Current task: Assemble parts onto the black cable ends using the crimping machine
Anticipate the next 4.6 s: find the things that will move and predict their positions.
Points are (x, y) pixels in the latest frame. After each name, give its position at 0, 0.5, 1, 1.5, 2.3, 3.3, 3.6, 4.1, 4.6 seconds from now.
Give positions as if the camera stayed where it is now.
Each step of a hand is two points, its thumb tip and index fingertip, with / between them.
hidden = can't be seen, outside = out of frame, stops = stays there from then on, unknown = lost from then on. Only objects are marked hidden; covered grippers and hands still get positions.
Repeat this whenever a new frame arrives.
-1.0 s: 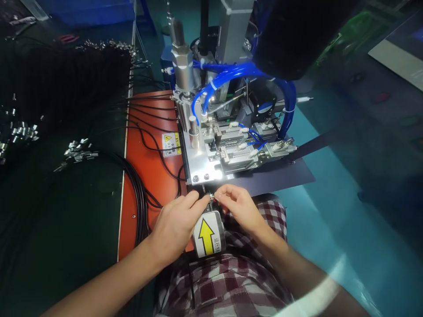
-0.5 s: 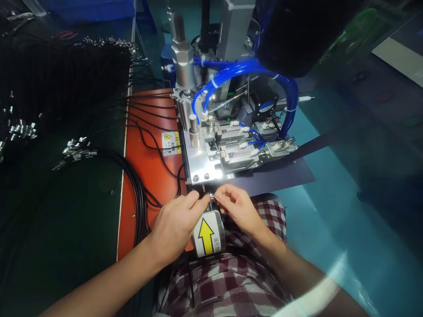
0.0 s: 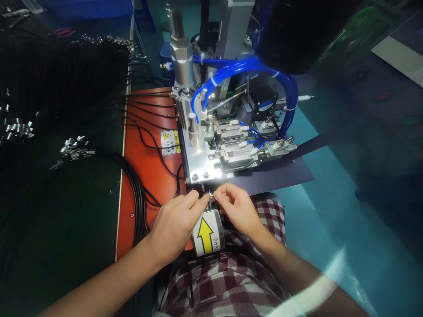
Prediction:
black cable with stripped wire end: (209, 196) (209, 196) (211, 195) (211, 194) (206, 196) (213, 196) (214, 196) (209, 204) (215, 203)
left hand: (199, 206)/(208, 196) (198, 207)/(207, 197) (198, 206)/(208, 196) (200, 207)/(208, 197) (198, 208)/(205, 197) (194, 207)/(205, 197) (191, 208)/(204, 197) (174, 221)/(180, 209) (177, 218)/(197, 201)

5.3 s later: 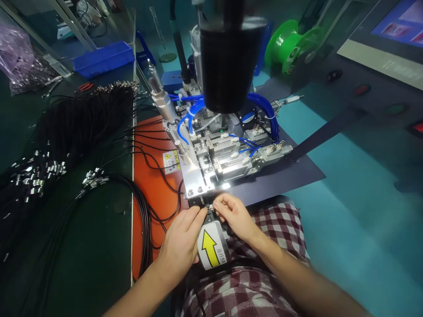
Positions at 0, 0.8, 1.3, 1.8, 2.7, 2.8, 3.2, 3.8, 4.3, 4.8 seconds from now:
black cable with stripped wire end: (208, 209) (207, 210) (199, 216) (198, 217) (176, 206) stops
black cable with stripped wire end: (200, 304) (200, 304) (200, 304) (200, 304) (200, 304) (200, 304) (208, 286) (206, 244) (220, 232) (216, 223)
left hand: (197, 226)/(208, 211) (199, 225)/(208, 212) (187, 238)/(194, 216) (178, 243)/(185, 219) (183, 231)/(184, 210) (183, 224)/(183, 203) (167, 264)/(185, 262) (191, 255)/(199, 248) (222, 241)/(224, 243) (216, 224)/(216, 235)
right hand: (213, 201)/(219, 211) (212, 202)/(217, 211) (212, 205)/(217, 212) (212, 205)/(217, 212) (234, 205)/(237, 215) (234, 206)/(237, 216) (239, 209)/(242, 219) (219, 243)/(223, 241) (226, 234)/(226, 235) (228, 216)/(224, 218)

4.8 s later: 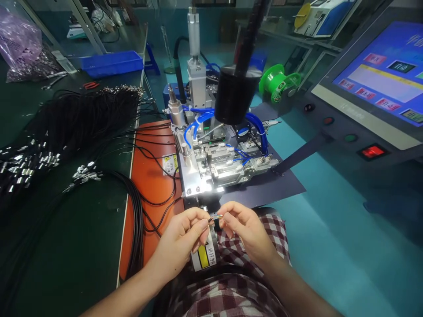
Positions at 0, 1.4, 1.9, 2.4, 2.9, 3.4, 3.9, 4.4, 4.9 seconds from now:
black cable with stripped wire end: (211, 219) (209, 223) (209, 226) (210, 226) (207, 224) (206, 226) (208, 225) (209, 228) (209, 229)
left hand: (211, 219)/(210, 230) (212, 224)/(210, 230) (212, 224)/(212, 222) (212, 222)/(210, 225) (210, 218)/(209, 218) (209, 221)/(209, 230) (211, 223)/(211, 230) (213, 227)/(208, 233) (213, 226)/(208, 233)
right hand: (222, 213)/(219, 216) (212, 222)/(215, 224) (211, 229)/(215, 236) (213, 228)/(215, 234) (209, 230)/(213, 240) (207, 230)/(211, 238) (212, 225)/(216, 233) (212, 225)/(216, 234) (213, 228)/(214, 229)

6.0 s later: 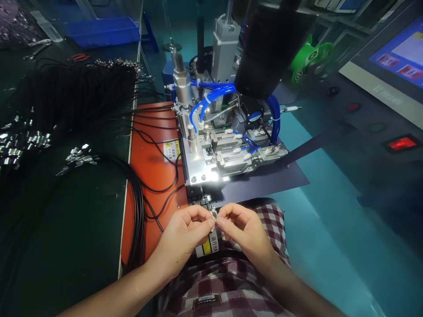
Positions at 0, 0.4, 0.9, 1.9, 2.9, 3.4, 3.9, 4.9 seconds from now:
black cable with stripped wire end: (214, 219) (214, 218) (213, 219) (213, 218) (207, 204) (208, 199) stops
left hand: (216, 220)/(213, 225) (217, 217)/(212, 223) (216, 218)/(212, 225) (217, 216)/(212, 224) (198, 205)/(203, 207) (191, 207)/(206, 199) stops
right hand: (215, 218)/(220, 223) (216, 218)/(220, 224) (215, 219)/(219, 223) (218, 218)/(218, 221) (219, 197)/(222, 204) (212, 194)/(216, 202) stops

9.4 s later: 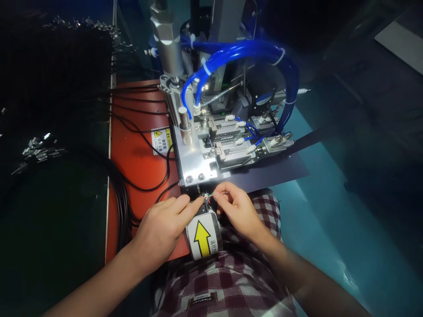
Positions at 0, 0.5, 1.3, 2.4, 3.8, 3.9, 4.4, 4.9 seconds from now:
black cable with stripped wire end: (204, 198) (202, 199) (200, 199) (200, 199) (200, 202) (192, 203) (192, 205) (171, 195)
left hand: (189, 210)/(203, 199) (188, 210)/(199, 201) (188, 209)/(197, 202) (188, 209)/(196, 200) (191, 216)/(203, 205) (176, 225)/(190, 209) (150, 239)/(167, 210) (158, 226)/(166, 200)
right hand: (217, 193)/(216, 198) (211, 188)/(212, 199) (209, 189)/(213, 201) (215, 191)/(216, 200) (208, 197)/(211, 205) (207, 198)/(210, 205) (208, 196)/(211, 204) (230, 197)/(225, 204)

